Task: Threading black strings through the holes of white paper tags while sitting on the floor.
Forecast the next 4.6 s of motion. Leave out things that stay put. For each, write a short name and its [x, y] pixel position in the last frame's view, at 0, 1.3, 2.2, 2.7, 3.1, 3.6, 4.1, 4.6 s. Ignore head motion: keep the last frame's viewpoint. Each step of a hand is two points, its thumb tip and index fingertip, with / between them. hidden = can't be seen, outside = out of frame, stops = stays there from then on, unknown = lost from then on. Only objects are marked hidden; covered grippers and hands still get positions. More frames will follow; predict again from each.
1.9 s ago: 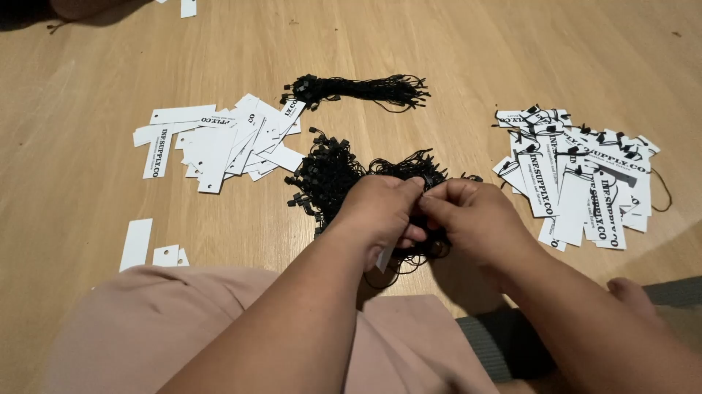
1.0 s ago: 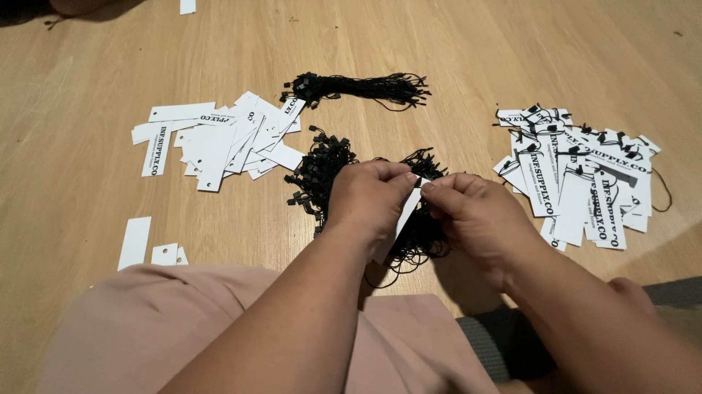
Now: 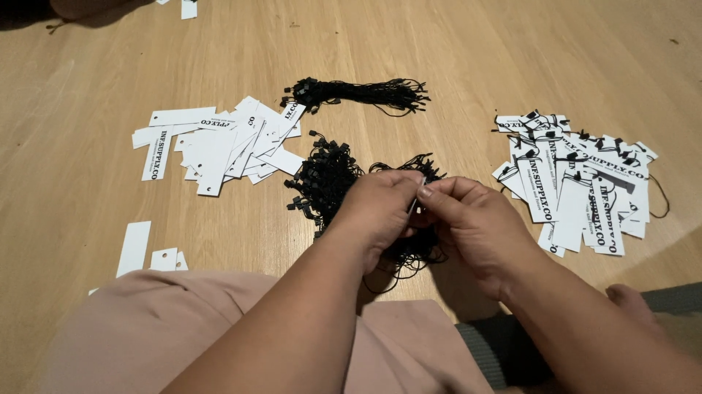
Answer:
white paper tag: [410, 211] [410, 224] [408, 221] [407, 231] [428, 249] [437, 252] [422, 240] [437, 246]
black tag string: hidden [435, 187] [432, 193] [432, 200] [437, 207] [430, 198] [428, 194] [491, 210]
left hand: [416, 179]/[424, 184] [427, 186]/[428, 183] [431, 181]/[418, 176] [430, 189]/[428, 197] [440, 196]/[431, 192] [421, 208]/[433, 171] [420, 202]/[426, 200] [438, 205]/[439, 214]
right hand: [416, 190]/[417, 196] [428, 195]/[435, 195] [435, 193]/[436, 196] [434, 205]/[436, 208] [439, 208]/[441, 214] [439, 196]/[437, 194] [452, 190]/[450, 196] [518, 190]/[514, 198]

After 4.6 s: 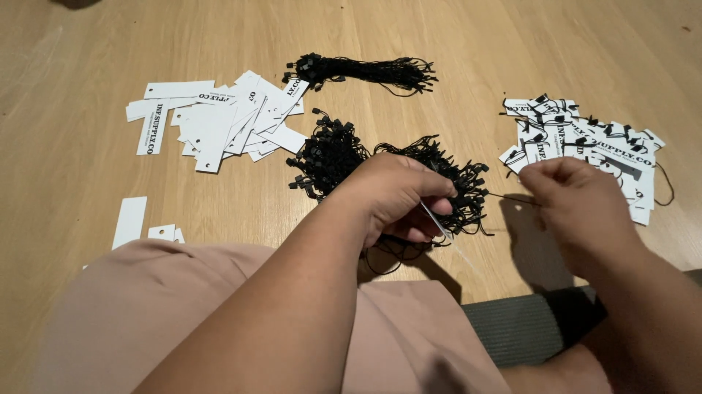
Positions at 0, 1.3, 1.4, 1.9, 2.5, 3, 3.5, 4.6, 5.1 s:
white paper tag: [444, 231] [421, 243] [437, 241] [444, 231] [448, 215] [444, 224] [432, 210] [435, 227] [416, 205]
black tag string: [499, 196] [456, 199] [455, 197] hidden hidden [458, 182] [459, 173] hidden [439, 174]
left hand: [447, 190]/[447, 198] [433, 190]/[435, 196] [444, 191]/[439, 187] [461, 189]/[444, 187] [477, 179]/[462, 180] [470, 195]/[455, 176] [456, 167]/[444, 181] [457, 191]/[441, 180] [432, 190]/[425, 181]
right hand: [527, 177]/[522, 185] [450, 209]/[447, 215] [457, 207]/[450, 210] [447, 195]/[450, 200] [466, 179]/[453, 175] [455, 187]/[456, 189] [457, 191]/[464, 193] [451, 191]/[457, 198] [444, 194]/[452, 200]

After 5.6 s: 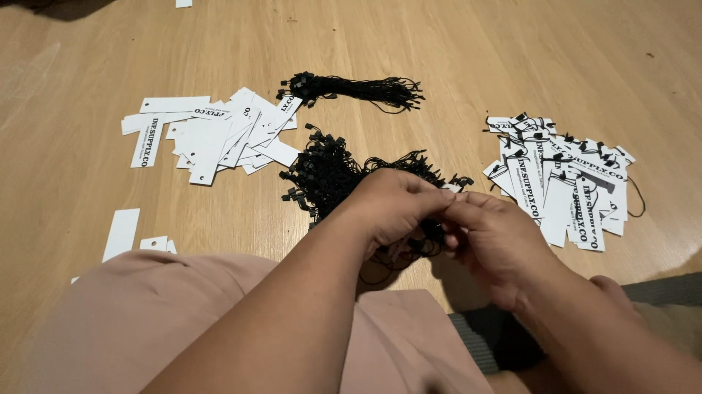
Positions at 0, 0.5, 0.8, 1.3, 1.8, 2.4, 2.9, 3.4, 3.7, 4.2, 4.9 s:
white paper tag: [422, 225] [407, 227] [412, 242] [430, 228] [451, 232] [536, 203] [542, 213] stops
black tag string: [452, 193] [428, 194] [445, 204] [438, 194] [453, 200] [527, 186] stops
black tag string: hidden hidden hidden hidden hidden hidden hidden hidden hidden [470, 183] [482, 234]
left hand: [453, 201]/[440, 209] [427, 207]/[415, 202] [440, 211]/[433, 204] [432, 212]/[421, 209] [395, 199]/[405, 202] [338, 199]/[349, 207] [384, 188]/[376, 203] [345, 205]/[353, 217] [299, 188]/[307, 198] [319, 213]/[322, 221] [294, 189]/[298, 196]
right hand: [441, 204]/[444, 209] [429, 211]/[436, 215] [436, 215]/[443, 214] [450, 205]/[452, 219] [455, 214]/[460, 230] [546, 200]/[556, 192] [394, 229]/[381, 181] [435, 216]/[432, 215] [462, 220]/[459, 227] [497, 174]/[475, 170] [527, 187]/[525, 194]

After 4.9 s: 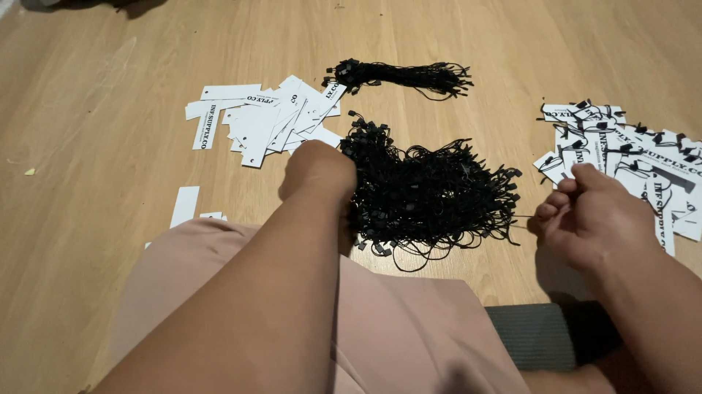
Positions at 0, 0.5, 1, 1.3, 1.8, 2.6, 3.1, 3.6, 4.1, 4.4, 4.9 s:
black tag string: [526, 217] [425, 145] [437, 174] [433, 188] [455, 182] [490, 249] [491, 250] [489, 245] [496, 247] [494, 251] [491, 250]
pile of unstrung white tags: [273, 118] [273, 118] [273, 118] [273, 118] [273, 118] [273, 118] [249, 144] [251, 146] [255, 150] [255, 154] [256, 157]
left hand: [331, 170]/[335, 176] [417, 147]/[418, 146] [304, 122]/[312, 123] [424, 185]/[424, 183] [314, 149]/[327, 155] [308, 150]/[314, 151] [302, 154]/[291, 133] [302, 169]/[297, 170] [286, 157]/[286, 164] [286, 157]/[286, 165] [289, 153]/[282, 153]
right hand: [582, 168]/[579, 176] [426, 192]/[425, 143] [462, 191]/[454, 186] [427, 204]/[427, 141] [469, 188]/[462, 195] [463, 179]/[462, 184] [465, 185]/[460, 192] stops

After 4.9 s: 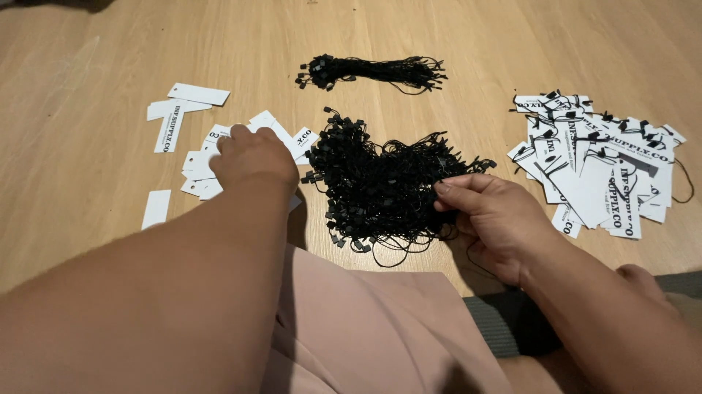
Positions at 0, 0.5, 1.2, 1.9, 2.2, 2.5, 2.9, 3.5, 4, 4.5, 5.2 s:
black tag string: [469, 247] [469, 249] [460, 246] [467, 258] [474, 253] [475, 254] [471, 258] [476, 265] [483, 263] [483, 261] [471, 223]
white paper tag: hidden [221, 137] [429, 160] [415, 218] [448, 202] [460, 208] [437, 175] [436, 226] [441, 246] [442, 248] [429, 222]
left hand: [269, 154]/[262, 155] [263, 151]/[265, 166] [409, 175]/[420, 170] [437, 199]/[444, 200] [431, 212]/[434, 208] [422, 224]/[423, 218] [398, 163]/[381, 160] [439, 187]/[448, 187] [450, 201]/[455, 208] [443, 206]/[454, 214] [448, 180]/[449, 170]
right hand: [439, 186]/[439, 187] [438, 189]/[439, 188] [429, 184]/[425, 190] [446, 204]/[442, 209] [492, 189]/[483, 197] [507, 196]/[500, 205] [483, 198]/[478, 205] [453, 201]/[447, 220] [464, 209]/[462, 231] [461, 207]/[466, 220] [462, 186]/[454, 189]

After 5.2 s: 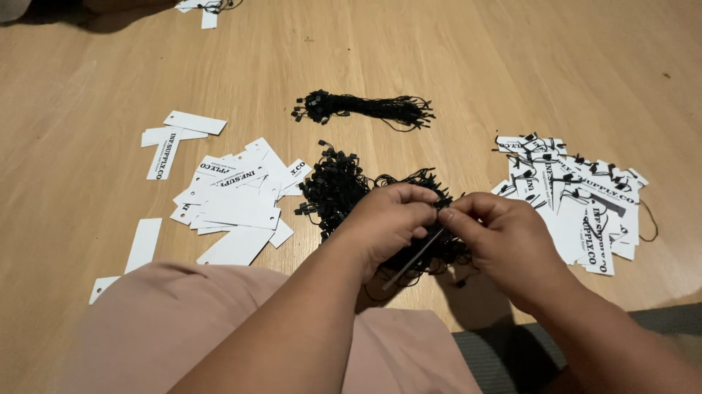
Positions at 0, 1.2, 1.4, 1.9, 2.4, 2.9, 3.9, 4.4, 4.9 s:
black tag string: [455, 257] [433, 221] [434, 217] [430, 217] [426, 210] [431, 215] [429, 214] [428, 214] [433, 215]
white paper tag: [416, 255] [401, 241] [406, 239] [402, 257] [409, 247] [409, 250] [400, 257] [396, 250] [408, 248]
left hand: [434, 216]/[435, 205] [421, 213]/[419, 201] [425, 206]/[410, 192] [426, 209]/[428, 220] [416, 202]/[417, 202] [426, 198]/[425, 216] [439, 213]/[431, 218] [424, 203]/[426, 210] [428, 207]/[432, 210]
right hand: [447, 223]/[439, 224] [436, 228]/[430, 223] [438, 225]/[434, 219] [421, 232]/[419, 230] [437, 220]/[434, 222] [438, 222]/[436, 225] [425, 227]/[427, 226] [424, 224]/[431, 222] [430, 228]/[436, 228]

